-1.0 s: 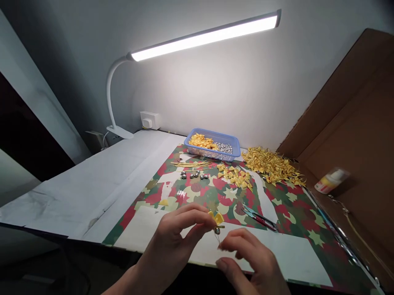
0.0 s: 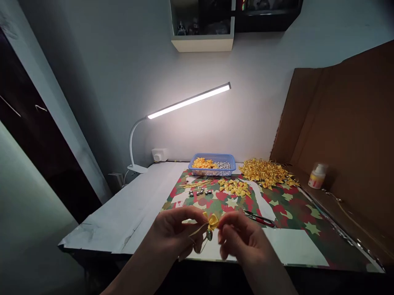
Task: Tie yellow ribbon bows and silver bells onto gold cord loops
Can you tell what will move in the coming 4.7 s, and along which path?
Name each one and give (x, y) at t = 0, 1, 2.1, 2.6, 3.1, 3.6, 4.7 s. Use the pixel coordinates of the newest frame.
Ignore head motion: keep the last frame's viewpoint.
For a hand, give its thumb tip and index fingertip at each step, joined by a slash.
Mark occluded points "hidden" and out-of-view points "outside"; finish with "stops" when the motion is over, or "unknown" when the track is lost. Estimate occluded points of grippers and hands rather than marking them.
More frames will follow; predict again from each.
yellow ribbon bow with silver bell and gold loop: (212, 223) (217, 220) (210, 233) (213, 242) (216, 248) (214, 246) (216, 240)
left hand: (210, 224)/(207, 228) (210, 224)/(216, 236) (203, 234)/(210, 246) (207, 242)/(213, 253) (213, 247)/(213, 251) (215, 260)/(215, 224) (212, 249)/(213, 247)
right hand: (222, 224)/(216, 228) (237, 223)/(231, 229) (221, 236)/(218, 232) (231, 221)/(229, 233) unknown

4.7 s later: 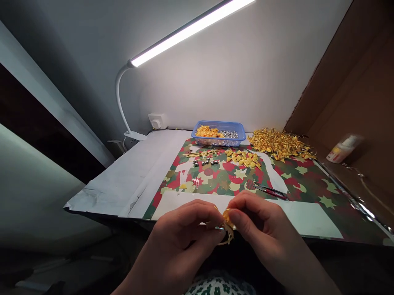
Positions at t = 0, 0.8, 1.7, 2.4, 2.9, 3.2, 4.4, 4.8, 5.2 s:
yellow ribbon bow with silver bell and gold loop: (227, 221) (223, 216) (223, 221) (218, 216) (219, 220) (220, 220) (219, 224) stops
left hand: (222, 231)/(225, 231) (222, 217)/(225, 228) (215, 224)/(224, 221) (208, 223)/(213, 216) (213, 217)/(219, 231) (215, 217)/(220, 233) (226, 224)/(219, 243) (224, 235)/(221, 249) (222, 230)/(225, 243)
right hand: (230, 208)/(228, 223) (242, 172)/(243, 196) (230, 222)/(230, 237) (222, 217)/(227, 232) (222, 223)/(227, 236) (225, 225)/(232, 238) (228, 228)/(234, 243) (231, 229)/(236, 242) (230, 231)/(236, 244)

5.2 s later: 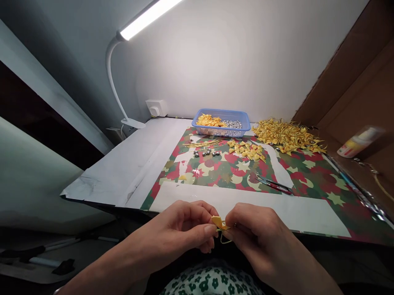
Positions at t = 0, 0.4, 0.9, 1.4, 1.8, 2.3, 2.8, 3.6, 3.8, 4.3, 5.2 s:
yellow ribbon bow with silver bell and gold loop: (219, 223) (218, 222) (217, 225) (215, 223) (215, 226) (216, 216) (213, 213) (215, 210) (215, 211) stops
sewing needle with thread: hidden hidden hidden hidden hidden (221, 231) (218, 217) hidden hidden hidden hidden
left hand: (222, 229)/(225, 243) (220, 228)/(225, 242) (214, 235)/(223, 248) (212, 232)/(222, 246) (214, 229)/(219, 242) (215, 214)/(217, 230) (212, 209)/(209, 222) (213, 209)/(212, 217) (213, 210)/(211, 220) (217, 210)/(214, 219) (216, 212)/(213, 222)
right hand: (230, 229)/(236, 244) (227, 228)/(233, 241) (225, 228)/(231, 242) (225, 226)/(228, 238) (227, 223)/(227, 229) (237, 233)/(225, 236) (232, 230)/(217, 220) (234, 228)/(218, 223) (231, 226)/(216, 224) (232, 225)/(215, 221) (234, 222)/(218, 220)

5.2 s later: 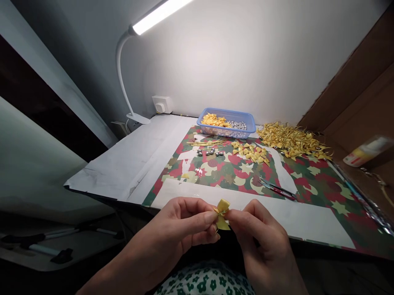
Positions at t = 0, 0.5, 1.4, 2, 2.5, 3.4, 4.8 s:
yellow ribbon bow with silver bell and gold loop: (222, 214) (221, 216) (219, 214) (225, 222) (226, 213) (224, 220) (217, 211)
sewing needle with thread: hidden hidden hidden (264, 229) (255, 216) (245, 201) hidden
left hand: (222, 212)/(218, 223) (223, 216)/(218, 226) (222, 216)/(224, 231) (225, 220)/(218, 232) (225, 216)/(226, 209) (225, 214)/(219, 222) (218, 201)/(210, 212)
right hand: (238, 224)/(222, 220) (234, 225)/(222, 232) (228, 219)/(213, 221) (286, 194)/(286, 194) (233, 210)/(231, 233) (232, 216)/(228, 229) (272, 210)/(259, 203)

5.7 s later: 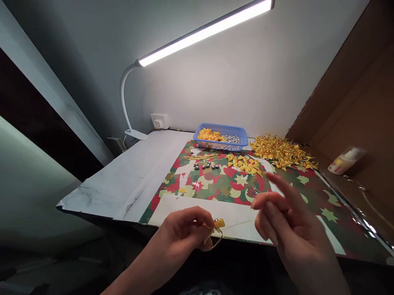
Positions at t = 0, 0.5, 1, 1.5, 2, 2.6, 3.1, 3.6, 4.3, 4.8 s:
yellow ribbon bow with silver bell and gold loop: (217, 226) (216, 224) (216, 225) (210, 219) (209, 230) (211, 229) (211, 228) (211, 231) (215, 224) (213, 227)
left hand: (216, 224)/(214, 229) (217, 230)/(217, 244) (219, 230)/(215, 244) (211, 219)/(210, 233) (209, 225)/(206, 240) (211, 224)/(207, 239) (211, 226)/(204, 238) (211, 222)/(206, 237) (217, 230)/(210, 249) (211, 239)/(203, 254)
right hand: (266, 203)/(261, 182) (249, 196)/(245, 207) unknown

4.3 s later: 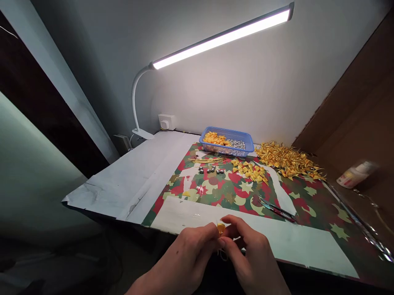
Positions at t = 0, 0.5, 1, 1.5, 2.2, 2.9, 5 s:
yellow ribbon bow with silver bell and gold loop: (220, 231) (220, 235) (218, 243) (218, 246) (222, 238) (221, 243) hidden
metal thread snips: (278, 211) (278, 211) (278, 211) (278, 211) (278, 211) (278, 211) (228, 224)
sewing needle with thread: hidden hidden (225, 229) hidden hidden hidden (250, 225)
left hand: (223, 238)/(215, 258) (216, 247)/(208, 264) (217, 233)/(213, 257) (219, 236)/(214, 256) (219, 227)/(215, 245) (226, 242)/(211, 248) unknown
right hand: (223, 236)/(217, 227) (216, 242)/(217, 235) (228, 224)/(232, 233) (235, 219)/(233, 229) (243, 219)/(237, 226) (243, 224)/(237, 233) (231, 237)/(223, 247)

